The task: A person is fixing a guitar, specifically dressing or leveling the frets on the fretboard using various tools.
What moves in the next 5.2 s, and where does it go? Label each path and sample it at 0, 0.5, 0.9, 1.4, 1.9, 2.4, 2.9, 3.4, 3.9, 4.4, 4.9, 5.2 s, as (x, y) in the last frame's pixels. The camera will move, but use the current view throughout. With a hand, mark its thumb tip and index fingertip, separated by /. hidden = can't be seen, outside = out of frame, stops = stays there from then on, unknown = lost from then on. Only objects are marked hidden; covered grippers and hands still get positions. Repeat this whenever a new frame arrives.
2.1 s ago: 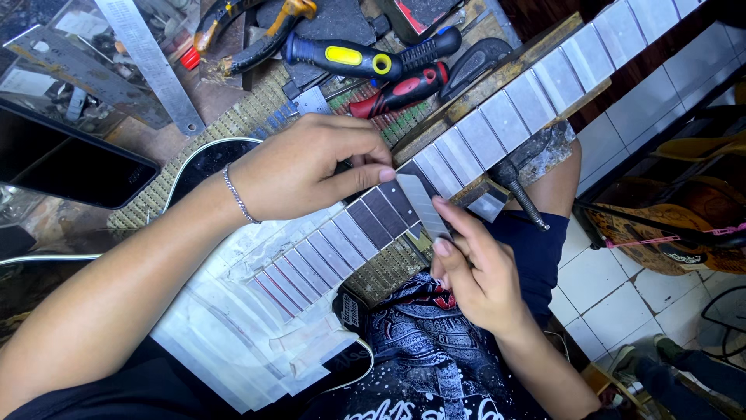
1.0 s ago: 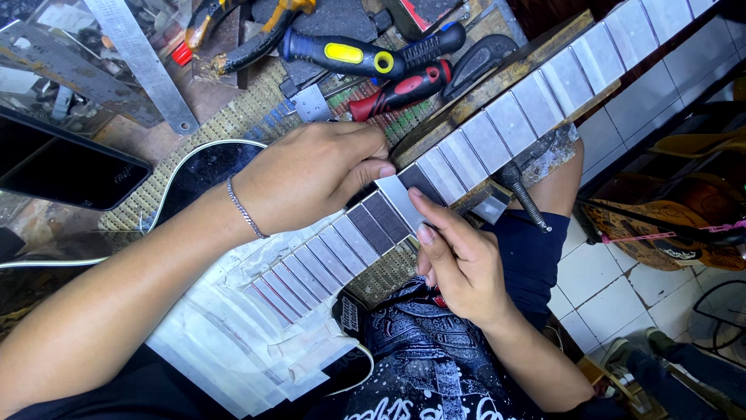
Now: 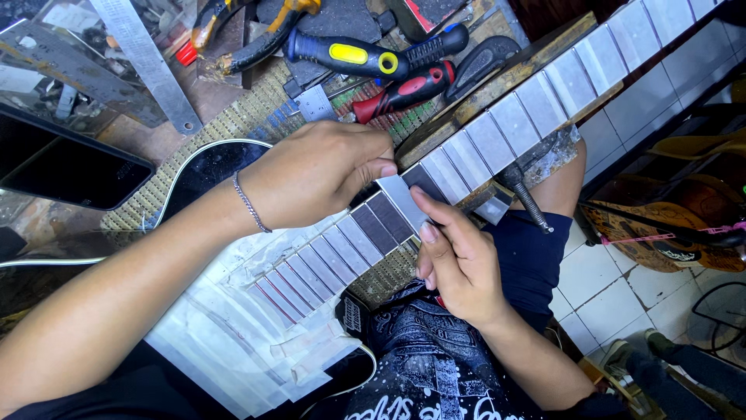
left hand: (393, 166)/(362, 173) (391, 162)/(366, 166) (390, 158)/(361, 163) (388, 154)/(382, 170) (384, 173)/(385, 173) (383, 172)/(382, 177) (384, 167)/(379, 170) (380, 169)/(379, 177) (374, 172)/(381, 177) (374, 169)/(376, 175) (373, 161)/(388, 163) (378, 174)/(384, 176)
right hand: (427, 231)/(415, 195) (425, 229)/(414, 191) (426, 225)/(413, 188) (435, 225)/(416, 185) (422, 235)/(408, 202) (423, 235)/(402, 206) (428, 232)/(407, 202) (423, 233)/(404, 204) (425, 233)/(404, 208) (423, 232)/(401, 201) (431, 226)/(410, 200) (424, 236)/(408, 209)

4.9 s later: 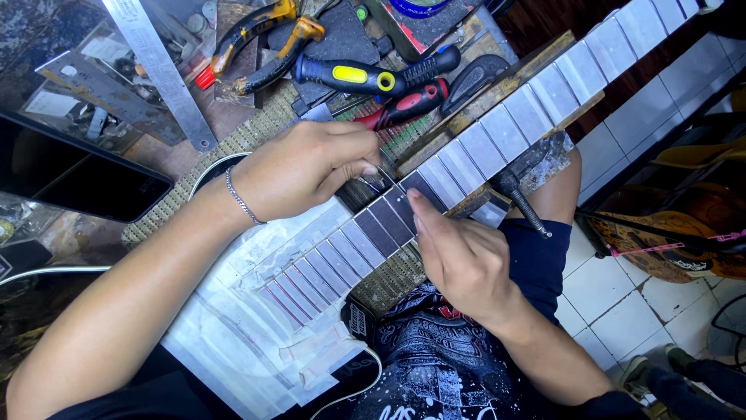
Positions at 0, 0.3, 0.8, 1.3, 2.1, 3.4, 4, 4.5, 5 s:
flat steel blade tool: (403, 196) (400, 212) (399, 210) (402, 218) (401, 216) (409, 232) (438, 256) (413, 229) (414, 232)
left hand: (372, 168)/(386, 169) (375, 179)/(382, 181) (376, 178)/(384, 181) (378, 182)/(376, 186) (375, 182)/(378, 186) (381, 193)/(391, 197) stops
right hand: (426, 226)/(406, 202) (420, 236)/(404, 210) (419, 232)/(403, 210) (419, 238)/(406, 214) (419, 236)/(404, 215) (433, 278)/(423, 238) (459, 302)/(447, 259) (439, 267)/(428, 230) (443, 276)/(430, 232)

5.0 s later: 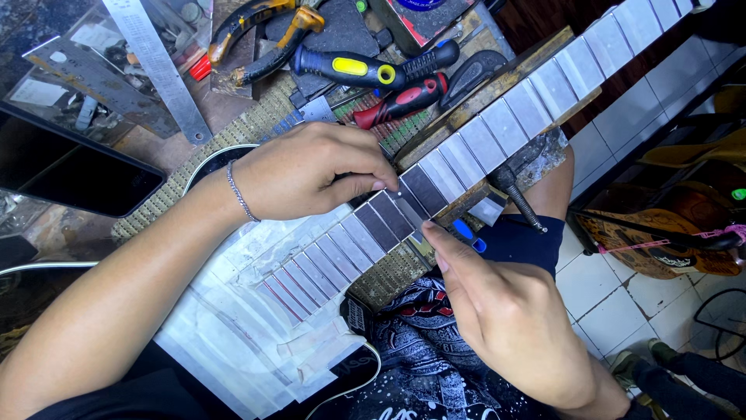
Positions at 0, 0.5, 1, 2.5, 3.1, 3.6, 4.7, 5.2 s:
flat steel blade tool: (417, 223) (468, 260) (444, 234) (417, 209) (413, 209) (408, 204) (403, 199) (401, 198)
left hand: (385, 184)/(395, 188) (390, 198)/(400, 197) (397, 198)/(394, 189) (401, 176)/(390, 176) (397, 182)/(385, 182) (393, 177)/(381, 178) (383, 167)/(370, 171) (381, 166)/(367, 175)
right hand: (447, 267)/(434, 222) (498, 305)/(479, 260) (467, 259)/(453, 227) (436, 229)/(421, 200) (438, 229)/(419, 204) (434, 227)/(414, 199) (425, 222)/(412, 192) (425, 220)/(409, 193)

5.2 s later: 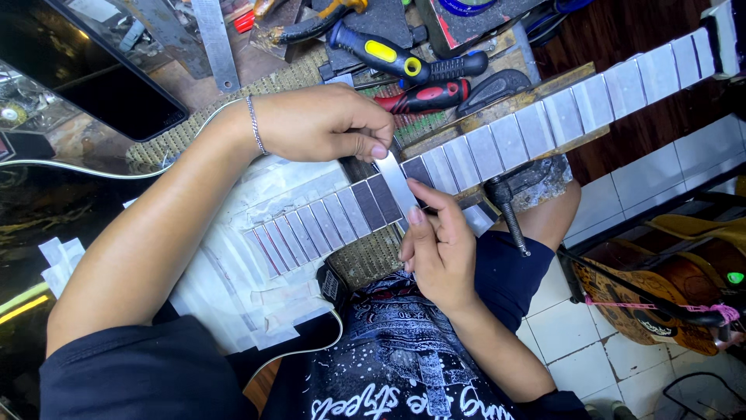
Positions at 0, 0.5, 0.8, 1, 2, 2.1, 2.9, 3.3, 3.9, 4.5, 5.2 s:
flat steel blade tool: (399, 187) (400, 197) (399, 198) (396, 197) (396, 195) (395, 194) (396, 195) (396, 193) (400, 200) (402, 205) (404, 206)
left hand: (387, 152)/(372, 157) (386, 163)/(385, 160) (383, 164)/(384, 162) (380, 163)/(381, 161) (381, 164)/(380, 161) (381, 162)/(382, 161) (381, 164)/(381, 161) (385, 165)/(378, 162) (386, 173)/(388, 169) (390, 177)/(390, 174) (388, 178)/(389, 176)
right hand: (416, 212)/(408, 184) (402, 221)/(413, 186) (403, 219)/(409, 190) (401, 219)/(407, 192) (405, 218)/(406, 192) (404, 217)/(406, 191) (404, 218)/(409, 195) (407, 212)/(408, 192) (408, 225)/(412, 199) (412, 229)/(417, 204) (413, 229)/(418, 204)

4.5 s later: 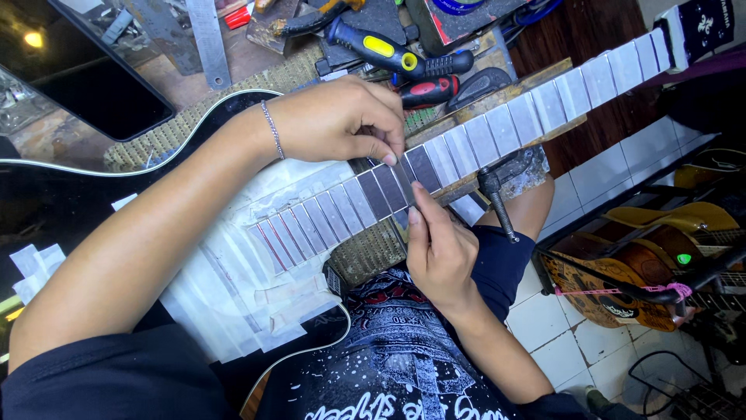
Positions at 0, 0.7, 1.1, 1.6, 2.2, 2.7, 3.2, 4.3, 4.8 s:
flat steel blade tool: (407, 191) (408, 192) (408, 194) (412, 198) (418, 192) (410, 202) (412, 203) (416, 203) (422, 198)
left hand: (397, 162)/(396, 159) (395, 163)/(396, 162) (404, 168)/(396, 166) (407, 172)/(401, 163) (406, 158)/(402, 158) (402, 178)/(402, 176) (404, 180)/(404, 178) (409, 176)/(406, 175) (414, 165)/(408, 164)
right hand: (418, 214)/(422, 189) (418, 214)/(422, 190) (418, 214)/(413, 189) (425, 214)/(419, 188) (427, 212)/(431, 192) (420, 224)/(427, 201) (420, 226)/(428, 204) (425, 221)/(432, 202) (428, 215)/(434, 196)

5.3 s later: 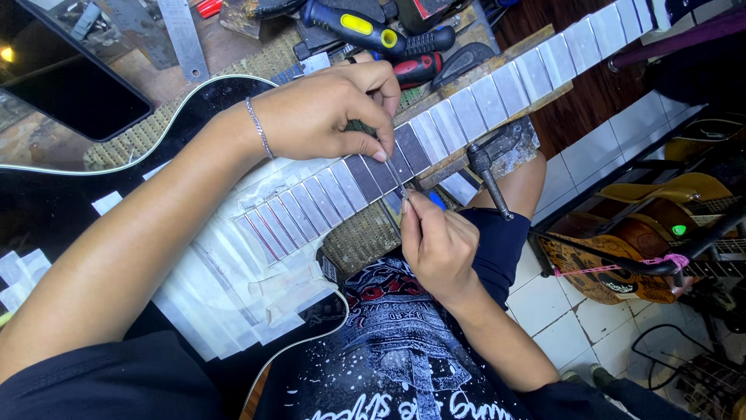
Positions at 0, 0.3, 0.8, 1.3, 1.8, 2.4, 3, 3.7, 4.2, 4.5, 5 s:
flat steel blade tool: (399, 186) (398, 182) (433, 147) (412, 153) (406, 151) (402, 161) (429, 186) (398, 156) (415, 191) (430, 191) (404, 157)
left hand: (391, 155)/(389, 154) (389, 145)/(392, 144) (384, 107)/(398, 99) (386, 135)/(380, 131) (379, 127)/(393, 129) (380, 126)/(392, 131) (377, 130)/(390, 128) (380, 127)/(391, 130) (381, 128)/(391, 131) (377, 126)/(391, 128) (387, 124)/(394, 124)
right hand: (410, 200)/(416, 192) (410, 199)/(414, 187) (448, 168)/(450, 151) (438, 176)/(419, 149) (437, 176)/(420, 153) (426, 193)/(411, 163) (460, 221)/(438, 190) (421, 186)/(406, 160) (443, 225)/(424, 197) (438, 216)/(432, 185) (407, 172)/(411, 147)

